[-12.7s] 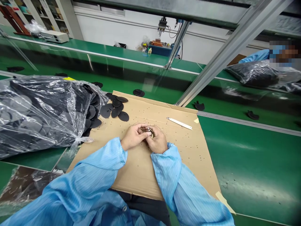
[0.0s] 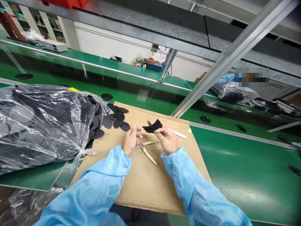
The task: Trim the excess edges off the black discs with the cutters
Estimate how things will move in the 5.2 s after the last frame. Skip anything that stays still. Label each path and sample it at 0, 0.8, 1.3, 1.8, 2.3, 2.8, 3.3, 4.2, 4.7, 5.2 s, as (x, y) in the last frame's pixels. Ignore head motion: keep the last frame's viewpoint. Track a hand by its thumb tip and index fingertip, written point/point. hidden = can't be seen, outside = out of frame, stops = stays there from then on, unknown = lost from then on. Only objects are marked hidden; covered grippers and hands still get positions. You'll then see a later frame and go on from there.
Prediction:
cutters with cream handles: (147, 149) (152, 140) (156, 141) (155, 140) (161, 139) (154, 145) (152, 146) (155, 141) hidden hidden
curved black plastic part with stem: (153, 127) (138, 129) (140, 132) (141, 133) (143, 130) (140, 137) (141, 138) (147, 133) (145, 133) (142, 132)
right hand: (155, 130)/(154, 130) (154, 144)/(152, 135) (152, 143)/(154, 134) (153, 142)/(152, 136) (156, 140)/(156, 135) (150, 147)/(148, 140) (148, 148)/(147, 141) (154, 141)/(157, 134) (130, 126)/(127, 123) (131, 120)/(130, 122)

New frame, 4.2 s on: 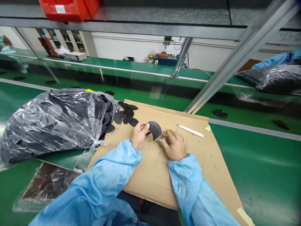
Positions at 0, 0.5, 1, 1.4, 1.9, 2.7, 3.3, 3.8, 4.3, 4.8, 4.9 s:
cutters with cream handles: (162, 137) hidden hidden hidden hidden (178, 139) stops
curved black plastic part with stem: (155, 129) (152, 129) (150, 128) (148, 127) (149, 129) (152, 134) (155, 134) (154, 134) (155, 136) stops
flat black oval disc: (134, 122) (134, 122) (135, 117) (164, 132) (159, 131) (159, 136) (157, 132) (155, 132) (154, 139) stops
right hand: (162, 137)/(166, 131) (138, 123)/(135, 120) (139, 117)/(138, 118) (164, 133)/(164, 132) (165, 131)/(165, 134) (160, 137)/(164, 147) (160, 137)/(156, 134) (160, 137)/(155, 133) (162, 138)/(156, 134) (162, 136)/(158, 133) (162, 135)/(158, 133)

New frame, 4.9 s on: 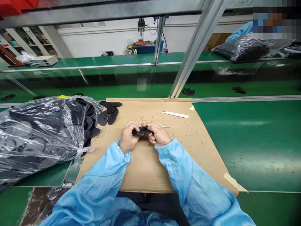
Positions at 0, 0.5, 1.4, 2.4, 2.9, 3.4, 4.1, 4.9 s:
cutters with cream handles: (160, 127) (150, 128) (150, 128) (155, 125) (161, 128) (164, 127) (152, 128) (143, 129)
curved black plastic part with stem: (142, 129) (131, 123) (136, 126) (122, 105) (115, 96) stops
flat black oval disc: (142, 132) (132, 121) (137, 124) (122, 103) (115, 94) stops
curved black plastic part with stem: (189, 92) (189, 92) (189, 92) (189, 92) (189, 92) (190, 83) (137, 121) (127, 125)
left hand: (141, 133)/(139, 132) (133, 119)/(132, 117) (136, 128)/(135, 124) (135, 93)/(135, 90) unknown
right hand: (147, 126)/(143, 125) (147, 131)/(148, 125) (148, 130)/(148, 127) (148, 125)/(147, 126) (148, 125)/(147, 127) (147, 124)/(147, 126) (149, 132)/(152, 127) (142, 130)/(141, 124)

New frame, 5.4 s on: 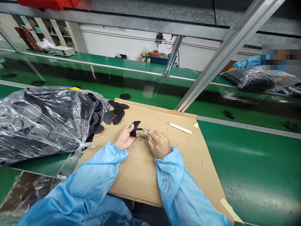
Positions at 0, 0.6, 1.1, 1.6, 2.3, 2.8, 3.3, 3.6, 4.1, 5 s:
cutters with cream handles: (149, 135) (149, 135) (142, 139) (140, 141) (150, 134) (145, 128) (152, 133) (156, 136) stops
curved black plastic part with stem: (135, 129) (137, 125) (135, 133) (137, 133) (141, 127) (128, 122) (130, 123) (131, 124) (138, 131) (143, 135)
flat black oval disc: (117, 119) (117, 119) (117, 119) (117, 119) (117, 119) (117, 119) (118, 118) (145, 115) (143, 130) (146, 136)
left hand: (135, 125)/(134, 124) (137, 124)/(135, 121) (137, 124)/(139, 125) (140, 125)/(139, 128) (139, 124)/(138, 122) (137, 123)/(137, 123) (136, 122)/(138, 122) (138, 124)/(139, 123) (146, 131)/(145, 126) (148, 139)/(149, 136)
right hand: (150, 137)/(147, 131) (147, 137)/(145, 132) (143, 142)/(139, 137) (142, 143)/(139, 138) (149, 136)/(150, 130) (126, 126)/(126, 122) (117, 119)/(120, 115) (143, 114)/(144, 115) (148, 130)/(148, 128) (144, 137)/(148, 144)

